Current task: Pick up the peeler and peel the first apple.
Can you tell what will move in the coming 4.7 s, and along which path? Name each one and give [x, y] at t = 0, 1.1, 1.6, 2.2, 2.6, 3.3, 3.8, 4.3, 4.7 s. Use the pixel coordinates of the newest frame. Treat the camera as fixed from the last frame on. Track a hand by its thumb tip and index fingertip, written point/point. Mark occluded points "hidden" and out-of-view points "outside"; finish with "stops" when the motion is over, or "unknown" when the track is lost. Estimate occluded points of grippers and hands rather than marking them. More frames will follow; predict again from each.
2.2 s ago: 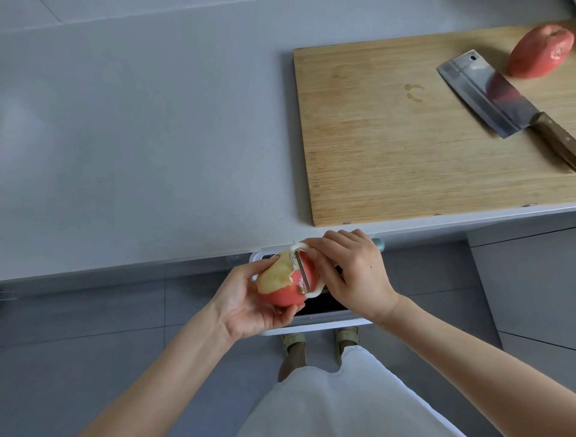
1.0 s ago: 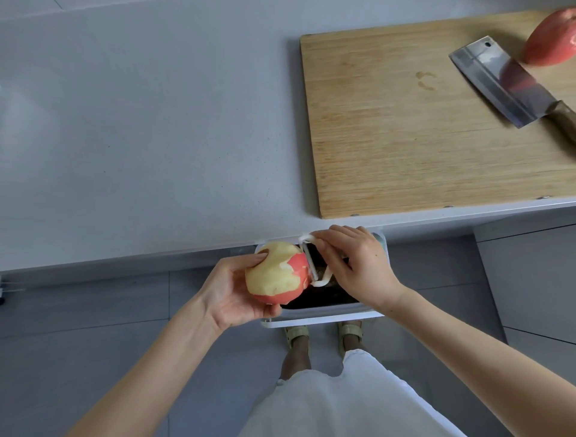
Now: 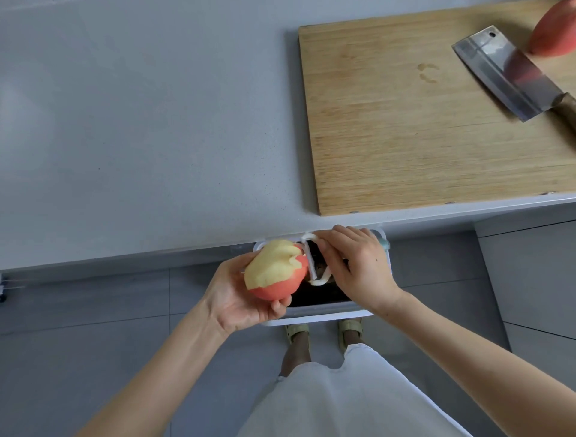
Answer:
partly peeled apple: [275, 269] [287, 254] [279, 263] [269, 253] [272, 256] [281, 260] [290, 264] [291, 266] [277, 266]
white peeler with teal handle: [318, 259] [305, 253] [320, 255] [334, 283] [329, 254] [300, 257] [310, 258] [312, 257] [323, 255]
left hand: [276, 260]/[297, 267] [283, 245]/[302, 249] [277, 255]/[301, 259] [267, 241]/[277, 239] [269, 242]/[280, 241] [282, 246]/[301, 257] [290, 256]/[314, 269] [289, 257]/[314, 272] [271, 255]/[302, 273]
right hand: [323, 237]/[314, 239] [312, 226]/[307, 230] [320, 230]/[311, 235] [318, 264]/[324, 289] [321, 228]/[326, 245] [303, 225]/[306, 232] [317, 229]/[316, 234] [314, 229]/[315, 231] [327, 232]/[329, 239]

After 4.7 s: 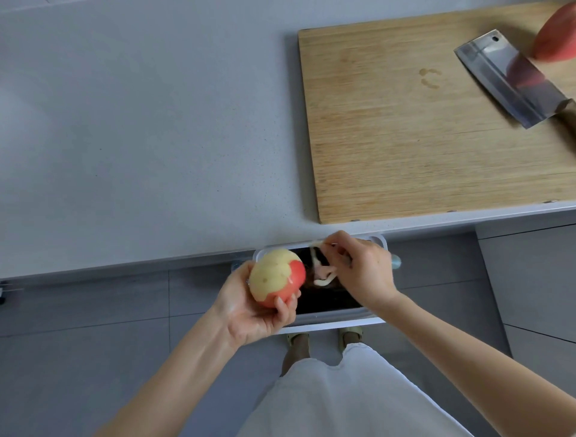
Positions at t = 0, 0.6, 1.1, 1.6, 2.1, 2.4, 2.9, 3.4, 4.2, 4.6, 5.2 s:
partly peeled apple: [276, 277] [281, 263] [278, 261] [266, 255] [272, 259] [273, 255] [286, 260] [283, 252] [278, 266] [275, 269] [279, 258]
white peeler with teal handle: [323, 265] [304, 259] [290, 261] [325, 265] [333, 280] [323, 263] [308, 257] [328, 264] [313, 259] [316, 261] [325, 236]
left hand: [271, 265]/[302, 284] [279, 248]/[302, 263] [280, 249]/[295, 260] [261, 243]/[283, 265] [275, 255]/[284, 245] [275, 245]/[289, 240] [285, 242]/[310, 258] [286, 239]/[311, 249] [281, 254]/[299, 263] [275, 264]/[302, 275] [283, 250]/[301, 251]
right hand: [327, 242]/[329, 248] [308, 231]/[307, 234] [295, 230]/[296, 235] [331, 233]/[327, 243] [322, 242]/[330, 280] [316, 234]/[305, 247] [313, 226]/[307, 222] [331, 236]/[332, 252] [314, 227]/[308, 224] [316, 231]/[309, 232] [294, 262]/[302, 242]

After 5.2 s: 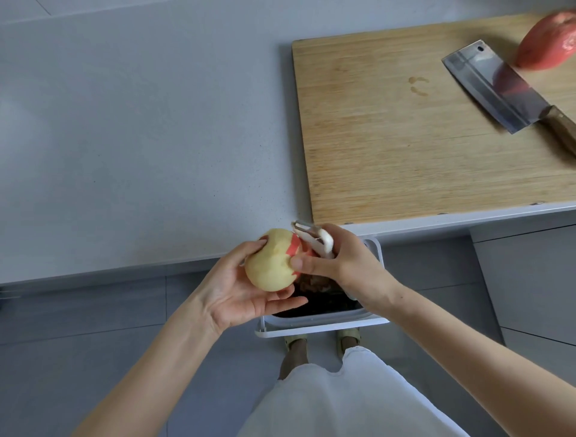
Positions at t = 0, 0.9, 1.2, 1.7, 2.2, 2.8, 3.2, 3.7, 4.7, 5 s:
partly peeled apple: [274, 259] [277, 269] [273, 271] [270, 264] [265, 257] [275, 260] [279, 265] [268, 254] [278, 276] [274, 270]
white peeler with teal handle: [318, 238] [291, 263] [310, 262] [331, 251] [330, 254] [290, 256] [304, 263] [315, 271] [347, 239] [329, 265]
left hand: [277, 252]/[295, 253] [280, 251]/[294, 260] [276, 255]/[294, 268] [271, 258]/[285, 251] [268, 251]/[279, 242] [275, 237]/[296, 257] [279, 246]/[302, 267] [265, 247]/[297, 254] [285, 281]/[299, 251] [289, 306]/[291, 249]
right hand: [288, 263]/[296, 244] [297, 235]/[285, 222] [315, 233]/[301, 225] [324, 233]/[313, 248] [301, 270]/[312, 259] [301, 231]/[288, 212] [310, 236]/[295, 221] [318, 245]/[307, 238] [310, 251]/[324, 262] [303, 290]/[312, 236]

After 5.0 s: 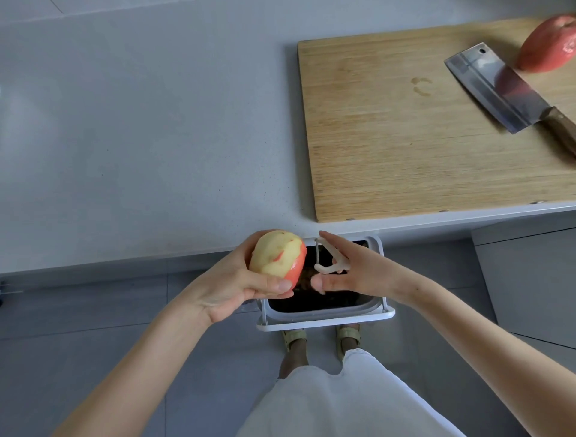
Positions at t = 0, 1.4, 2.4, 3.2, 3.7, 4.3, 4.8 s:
partly peeled apple: [278, 260] [280, 263] [278, 279] [275, 275] [276, 269] stops
white peeler with teal handle: [331, 258] [315, 257] [308, 264] [301, 261] [319, 275] [334, 284] [335, 279]
left hand: [292, 295]/[294, 241] [289, 241]/[309, 243] [284, 245]/[303, 263] [282, 244]/[288, 263] [276, 239]/[293, 254] [269, 239]/[288, 248] [273, 244]/[288, 249]
right hand: [305, 280]/[315, 230] [322, 232]/[311, 229] [307, 229]/[298, 227] [311, 230]/[295, 227] [322, 246]/[314, 254] [324, 280]/[325, 291] [336, 250]/[330, 254]

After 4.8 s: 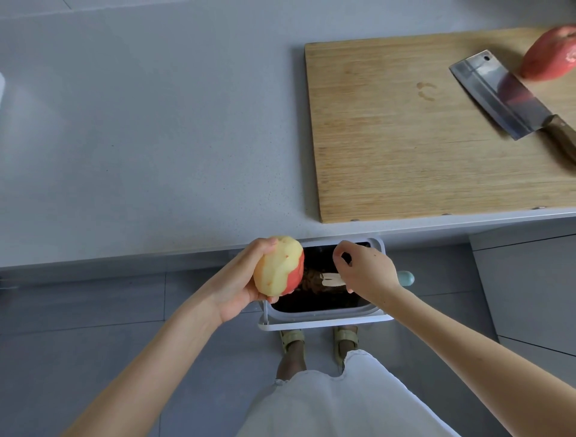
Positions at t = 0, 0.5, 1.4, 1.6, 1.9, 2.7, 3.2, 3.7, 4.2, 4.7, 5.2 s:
partly peeled apple: [279, 266] [306, 241] [356, 219] [350, 231] [310, 252] [293, 280] [291, 266] [298, 259] [301, 239] [308, 239] [302, 265]
white peeler with teal handle: [337, 279] [342, 236] [379, 195] [375, 211] [346, 246] [319, 271] [334, 280] [347, 270] [344, 255] [351, 253] [331, 259]
left hand: [279, 242]/[293, 249] [303, 231]/[320, 215] [350, 191]/[370, 207] [351, 201]/[365, 220] [312, 230]/[328, 238] [295, 287]/[303, 255] [298, 285]/[302, 238] [308, 295]/[301, 231] [278, 212]/[302, 210] [299, 205]/[318, 233] [305, 229]/[317, 247]
right hand: [339, 251]/[333, 254] [337, 209]/[336, 242] [372, 157]/[361, 169] [367, 174]/[352, 186] [341, 211]/[333, 232] [315, 237]/[306, 241] [323, 246]/[328, 274] [323, 251]/[325, 263] [328, 232]/[324, 249] [339, 229]/[335, 255] [334, 226]/[336, 236]

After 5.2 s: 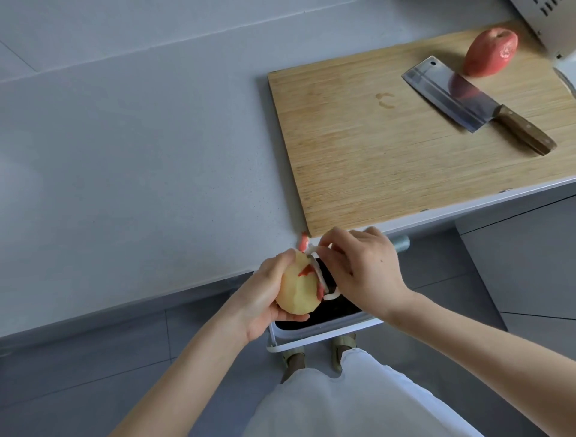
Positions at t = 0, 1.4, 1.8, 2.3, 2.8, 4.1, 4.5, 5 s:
partly peeled apple: [299, 283] [286, 274] [280, 279] [306, 316] [298, 293] [281, 289] [277, 279] [277, 270]
white peeler with teal handle: [325, 274] [328, 280] [351, 306] [346, 294] [342, 268] [307, 270] [311, 271] [306, 270]
left hand: [296, 249]/[310, 263] [271, 242]/[299, 253] [273, 244]/[288, 253] [324, 277]/[343, 271] [305, 260]/[314, 273] [267, 255]/[296, 259] [262, 242]/[283, 254] [255, 242]/[280, 247]
right hand: [322, 243]/[326, 250] [330, 258]/[330, 266] [353, 280]/[358, 291] [328, 261]/[360, 276] [329, 237]/[345, 251] [301, 239]/[317, 255] [309, 238]/[321, 256] [311, 243]/[324, 262]

